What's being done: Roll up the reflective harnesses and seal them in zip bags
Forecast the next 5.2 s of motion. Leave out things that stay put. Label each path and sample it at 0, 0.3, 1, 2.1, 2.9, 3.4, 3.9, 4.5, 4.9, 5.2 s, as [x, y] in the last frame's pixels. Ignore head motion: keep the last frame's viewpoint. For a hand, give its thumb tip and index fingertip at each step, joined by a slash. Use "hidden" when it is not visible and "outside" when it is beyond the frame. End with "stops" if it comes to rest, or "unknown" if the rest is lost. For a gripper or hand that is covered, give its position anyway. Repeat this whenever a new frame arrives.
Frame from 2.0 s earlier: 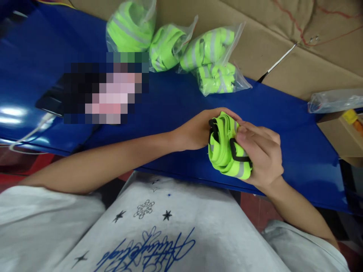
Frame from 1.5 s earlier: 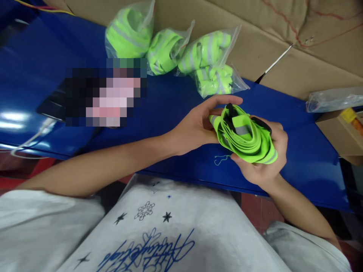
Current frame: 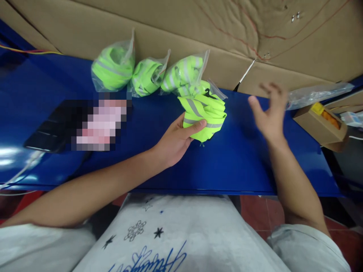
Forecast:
neon green reflective harness: [204, 116] [208, 124] [216, 130] [215, 129] [212, 140] [211, 137] [205, 133] [203, 123] [201, 113] [201, 112]
clear zip bag: [318, 95] [318, 95] [276, 97] hidden [196, 112] [192, 108] [193, 101] hidden hidden hidden
left hand: [208, 120]/[207, 112] [211, 128]/[211, 119] [217, 144]/[216, 128] [214, 140]/[211, 118] [216, 148]/[209, 132] [215, 147]/[210, 128] [211, 138]/[200, 121] [208, 124]/[195, 111] [204, 118]/[190, 105] [205, 119]/[191, 103]
right hand: [252, 99]/[259, 88] [287, 106]/[299, 99] [280, 100]/[285, 94] [244, 123]/[244, 115] [222, 136]/[224, 134] [220, 135]/[223, 134] [216, 140]/[209, 136] [230, 126]/[226, 122] [220, 133]/[218, 125] [217, 136]/[209, 131]

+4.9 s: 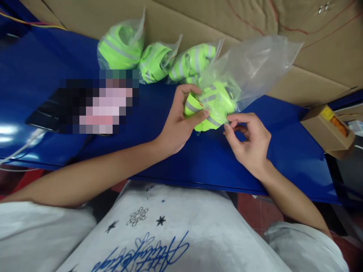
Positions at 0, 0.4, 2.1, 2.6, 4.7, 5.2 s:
neon green reflective harness: [211, 106] [211, 104] [236, 116] [230, 115] [203, 146] [206, 164]
clear zip bag: [252, 74] [251, 71] [275, 100] [251, 101] [204, 145] [213, 157]
left hand: [214, 110]/[200, 96] [215, 112]/[201, 94] [209, 106]/[217, 100] [209, 106]/[208, 114] [212, 115]/[216, 117] [201, 151]/[191, 149]
right hand: [228, 129]/[227, 120] [224, 132]/[218, 125] [216, 135]/[237, 108] [214, 131]/[240, 103] [220, 132]/[221, 121] [235, 156]/[239, 153]

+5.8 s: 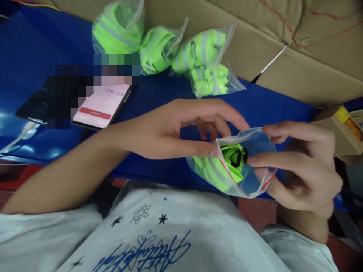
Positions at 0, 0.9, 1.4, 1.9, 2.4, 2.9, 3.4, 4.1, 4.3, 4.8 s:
neon green reflective harness: [223, 164] [225, 147] [210, 143] [207, 146] [208, 151] [210, 155] [212, 159] [216, 160] [217, 165] [214, 169]
clear zip bag: [235, 162] [238, 144] [218, 136] [216, 139] [215, 142] [214, 147] [215, 152] [217, 155] [219, 160] [217, 165]
left hand: [217, 153]/[245, 134] [239, 157]/[252, 138] [232, 132]/[235, 119] unknown
right hand: [261, 168]/[254, 164] [230, 169]/[232, 145] [251, 145]/[257, 134] [248, 143]/[257, 143] [246, 141]/[250, 142] [243, 140]/[245, 142] [240, 142]/[245, 145] [239, 144]/[242, 147] [237, 147]/[239, 147] [233, 146]/[234, 144]

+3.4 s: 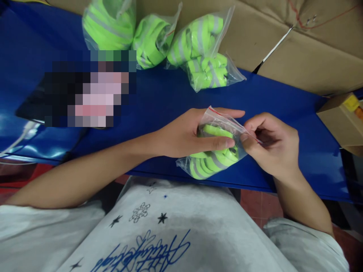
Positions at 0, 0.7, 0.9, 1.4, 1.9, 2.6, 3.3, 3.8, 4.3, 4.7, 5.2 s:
neon green reflective harness: [212, 153] [216, 154] [217, 159] [214, 164] [235, 144] [278, 93] stops
clear zip bag: [214, 146] [217, 149] [218, 154] [216, 159] [237, 140] [283, 93] stops
neon green reflective harness: [109, 24] [109, 24] [109, 24] [109, 24] [109, 24] [109, 24] outside outside [227, 111] [223, 125] [218, 115]
clear zip bag: [111, 23] [111, 23] [111, 23] [111, 23] [111, 23] [111, 23] outside outside [226, 115] [228, 128] [220, 123]
left hand: [234, 146]/[244, 119] [242, 164]/[243, 141] [241, 172]/[241, 144] [240, 174]/[233, 154] [242, 147]/[239, 130] [203, 116]/[209, 99] [141, 14]/outside outside [232, 121]/[214, 124] [240, 177]/[221, 167] [226, 161]/[224, 160]
right hand: [240, 135]/[245, 138] [239, 137]/[242, 140] [237, 140]/[239, 140] [233, 139]/[234, 137] [260, 111]/[263, 112] [226, 122]/[227, 106] [214, 133]/[210, 121] [213, 133]/[210, 120] [227, 137]/[227, 135] [230, 154]/[245, 151] [222, 159]/[229, 151]

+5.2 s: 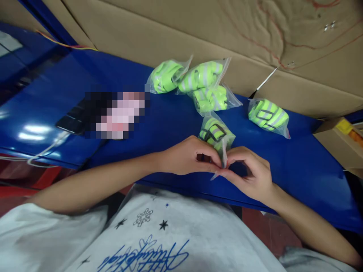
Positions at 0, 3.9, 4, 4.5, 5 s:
neon green reflective harness: [268, 116] [268, 116] [267, 113] [250, 39] [232, 85]
clear zip bag: [269, 117] [269, 117] [269, 112] hidden [224, 81]
neon green reflective harness: [216, 133] [220, 141] stops
clear zip bag: [217, 140] [290, 97] [293, 101] stops
left hand: [223, 174]/[221, 173] [215, 140]/[214, 143] [215, 140]/[213, 143] [220, 144]/[209, 124] [216, 124]/[210, 124]
right hand: [219, 172]/[225, 165] [256, 96]/[255, 94] [261, 96]/[257, 95] outside [261, 41]/[277, 22]

